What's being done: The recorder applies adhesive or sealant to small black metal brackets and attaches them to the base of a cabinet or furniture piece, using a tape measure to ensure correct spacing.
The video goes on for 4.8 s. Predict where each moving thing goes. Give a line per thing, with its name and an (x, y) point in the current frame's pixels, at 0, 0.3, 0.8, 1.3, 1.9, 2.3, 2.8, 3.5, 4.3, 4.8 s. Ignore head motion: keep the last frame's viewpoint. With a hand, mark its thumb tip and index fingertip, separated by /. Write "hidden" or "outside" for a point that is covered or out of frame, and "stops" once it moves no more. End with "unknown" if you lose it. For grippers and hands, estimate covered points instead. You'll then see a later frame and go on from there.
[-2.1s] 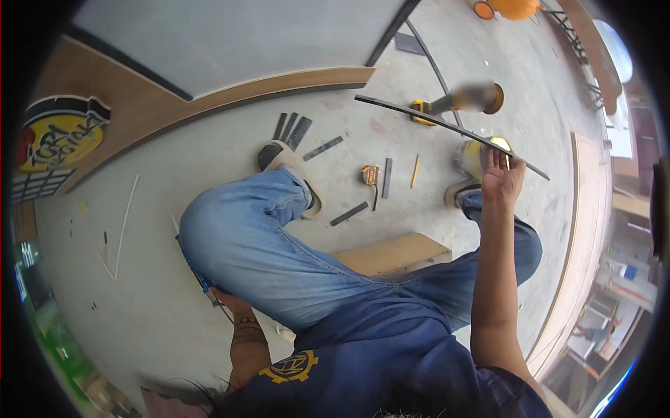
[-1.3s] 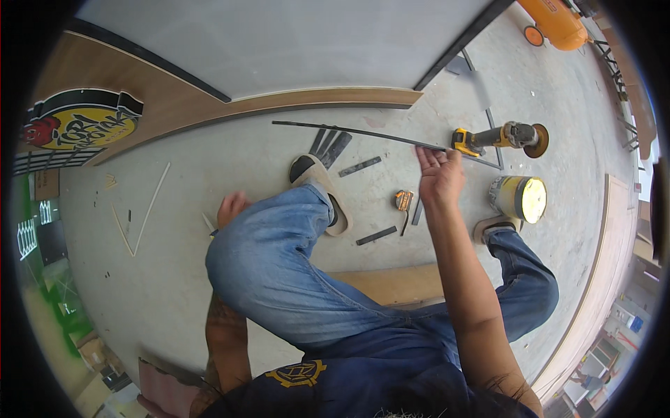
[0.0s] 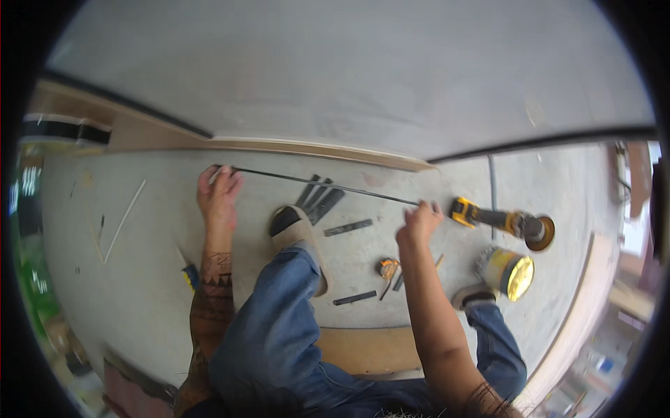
long thin black trim strip: (327, 185) (320, 176) (321, 159) (326, 155) (326, 148) (322, 148) (323, 148) (325, 147) stops
left hand: (226, 168)/(219, 166) (225, 160)/(221, 159) (218, 150)/(216, 150) (218, 148)/(216, 149) (230, 141)/(227, 141) (230, 139)/(227, 142) (231, 138)/(228, 141) (242, 141)/(236, 141) (268, 145)/(265, 145) (296, 150)/(298, 149)
right hand: (421, 199)/(433, 201) (431, 199)/(435, 196) (431, 176)/(432, 176) (429, 172)/(430, 172) (441, 171)/(438, 170) (438, 169)/(436, 167) (437, 169)/(436, 169) (427, 171)/(430, 167) (416, 162)/(410, 162) (406, 159)/(401, 162)

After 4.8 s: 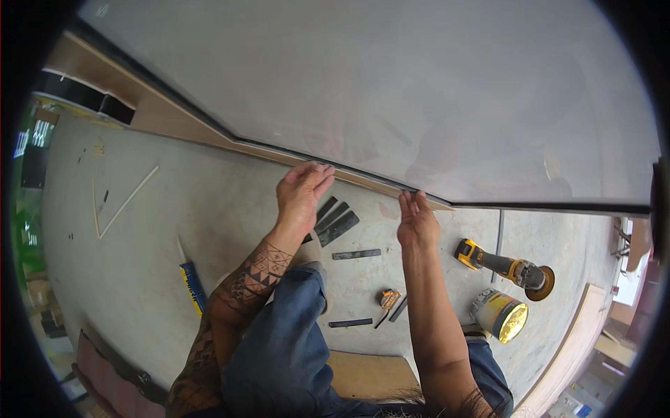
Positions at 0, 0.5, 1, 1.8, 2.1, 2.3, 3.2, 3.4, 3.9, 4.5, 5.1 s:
small white glue bottle: hidden hidden hidden (223, 279) (223, 279) (223, 279) (260, 234) (325, 213) (410, 206) (437, 208) (440, 208)
left hand: (317, 166)/(318, 165) (289, 163)/(272, 152) (290, 169)/(262, 151) (214, 272)/(208, 265) (235, 309)/(227, 309) (243, 287)/(237, 285) (268, 234)/(263, 220) (325, 217)/(322, 195) (398, 216)/(404, 191) (420, 215)/(426, 196) (424, 217)/(430, 196)
right hand: (422, 191)/(416, 193) (420, 201)/(427, 198) (416, 204)/(423, 200) (406, 298)/(406, 295) (410, 250)/(408, 246) (399, 252)/(400, 242) (400, 213)/(418, 199) (394, 212)/(413, 196) (394, 217)/(405, 199) (396, 227)/(405, 212) (391, 226)/(397, 214)

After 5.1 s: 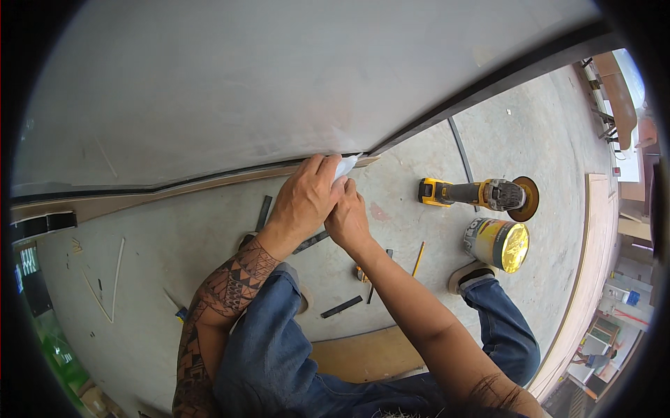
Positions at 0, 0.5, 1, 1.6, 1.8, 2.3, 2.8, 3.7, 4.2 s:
small white glue bottle: (344, 166) (332, 167) (170, 240) (157, 224) (153, 224) (151, 220) (149, 221) (148, 222) (171, 233)
left hand: (343, 181)/(338, 157) (336, 178)/(326, 157) (192, 236)/(186, 228) (173, 216)/(168, 215) (170, 215)/(166, 215) (168, 210)/(163, 211) (167, 210)/(163, 211) (168, 213)/(164, 214) (191, 230)/(188, 225)
right hand: (327, 201)/(328, 187) (328, 203)/(331, 182) (270, 224)/(260, 184) (215, 213)/(193, 180) (219, 211)/(196, 179) (220, 212)/(197, 180) (220, 213)/(196, 180) (223, 212)/(198, 181) (236, 218)/(222, 178)

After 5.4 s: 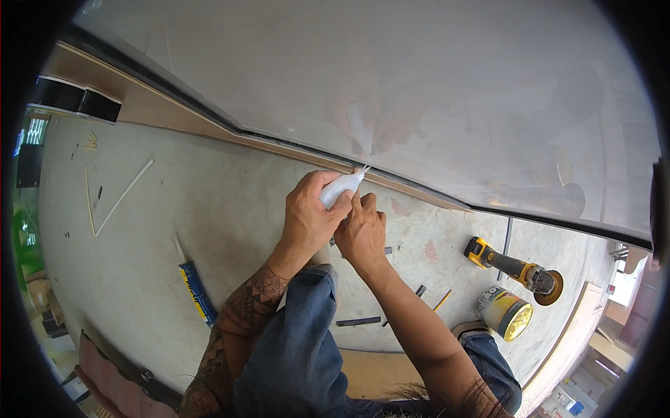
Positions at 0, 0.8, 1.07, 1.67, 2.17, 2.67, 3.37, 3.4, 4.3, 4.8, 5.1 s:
small white glue bottle: (341, 188) (259, 218) (254, 229) (250, 234) stops
short flat black strip: (387, 250) (387, 250) (387, 250) (387, 250) (387, 250) (387, 250) (387, 250) (387, 250) (357, 242) (488, 318) (480, 364)
left hand: (348, 192)/(338, 177) (266, 224)/(259, 211) (256, 235)/(246, 227) (254, 237)/(239, 225) (252, 244)/(233, 232) (259, 355)/(244, 345) outside outside (355, 249)/(353, 235) (473, 335)/(470, 323) (455, 404)/(443, 388)
right hand: (342, 216)/(355, 186) (339, 215)/(362, 171) (340, 216)/(365, 171) (387, 222)/(432, 199) (391, 258)/(427, 233) (387, 347)/(402, 325) (518, 359)/(539, 335) (523, 359)/(543, 334) (502, 369)/(520, 347) (491, 349)/(496, 326) (480, 398)/(482, 378)

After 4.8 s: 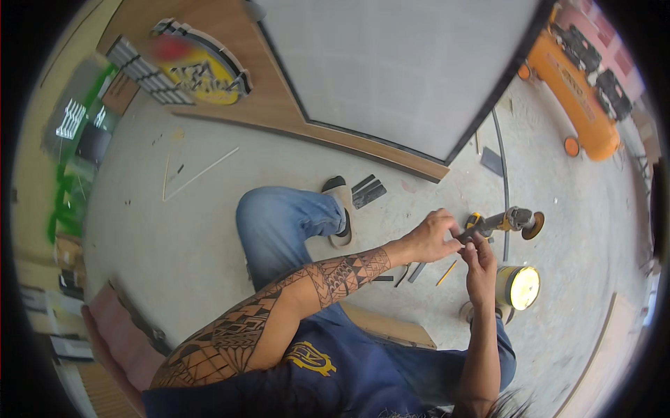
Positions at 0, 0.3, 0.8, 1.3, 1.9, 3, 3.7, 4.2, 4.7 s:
blue caulking gun with sealant tube: (245, 241) (245, 241) (245, 241) (245, 241) (233, 238) (317, 244) (344, 258) (328, 266) (198, 216)
short flat black strip: (468, 234) (439, 225) (478, 229) (462, 237) (447, 242) (480, 253) (487, 261) (490, 265) (486, 230)
left hand: (454, 243)/(451, 233) (425, 245)/(414, 233) (257, 241)/(257, 241) (269, 265)/(275, 269) (233, 262)/(238, 258) (224, 286)/(241, 268) (242, 290)/(261, 274) (236, 294)/(260, 273) (195, 266)/(204, 260)
right hand: (469, 246)/(472, 232) (444, 234)/(442, 219) (492, 225)/(487, 210) (478, 228)/(470, 220) (464, 233)/(456, 228) (498, 245)/(489, 230) (507, 255)/(499, 242) (507, 257)/(499, 243) (498, 230)/(492, 223)

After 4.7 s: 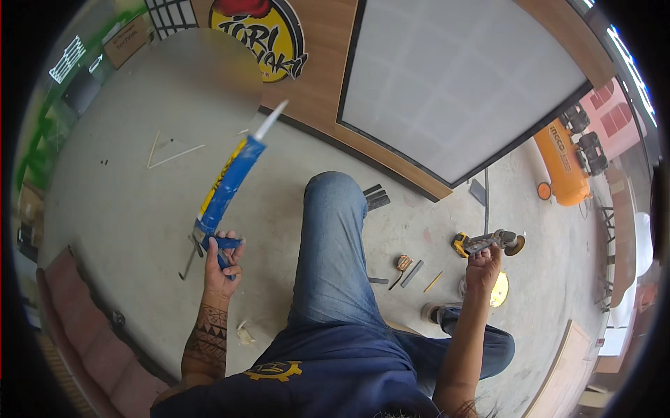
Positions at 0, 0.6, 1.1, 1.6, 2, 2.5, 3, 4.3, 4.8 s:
blue caulking gun with sealant tube: (228, 186) (239, 252) (247, 234) stops
short flat black strip: (485, 243) (464, 178) (404, 139) (384, 134) (382, 136) (375, 128) stops
left hand: (211, 241)/(222, 236) (243, 279)/(251, 275) (311, 213)/(309, 216) (375, 145)/(365, 142) (374, 144)/(365, 140) (372, 140)/(365, 137) (373, 141)/(365, 137) (373, 141)/(366, 137) (368, 138)/(362, 136)
right hand: (496, 243)/(490, 239) (477, 176)/(492, 177) (407, 136)/(424, 130) (384, 132)/(400, 127) (380, 134)/(395, 129) (384, 130)/(384, 116) (389, 129)/(385, 115) (386, 132)/(382, 113) (398, 239)/(401, 229)

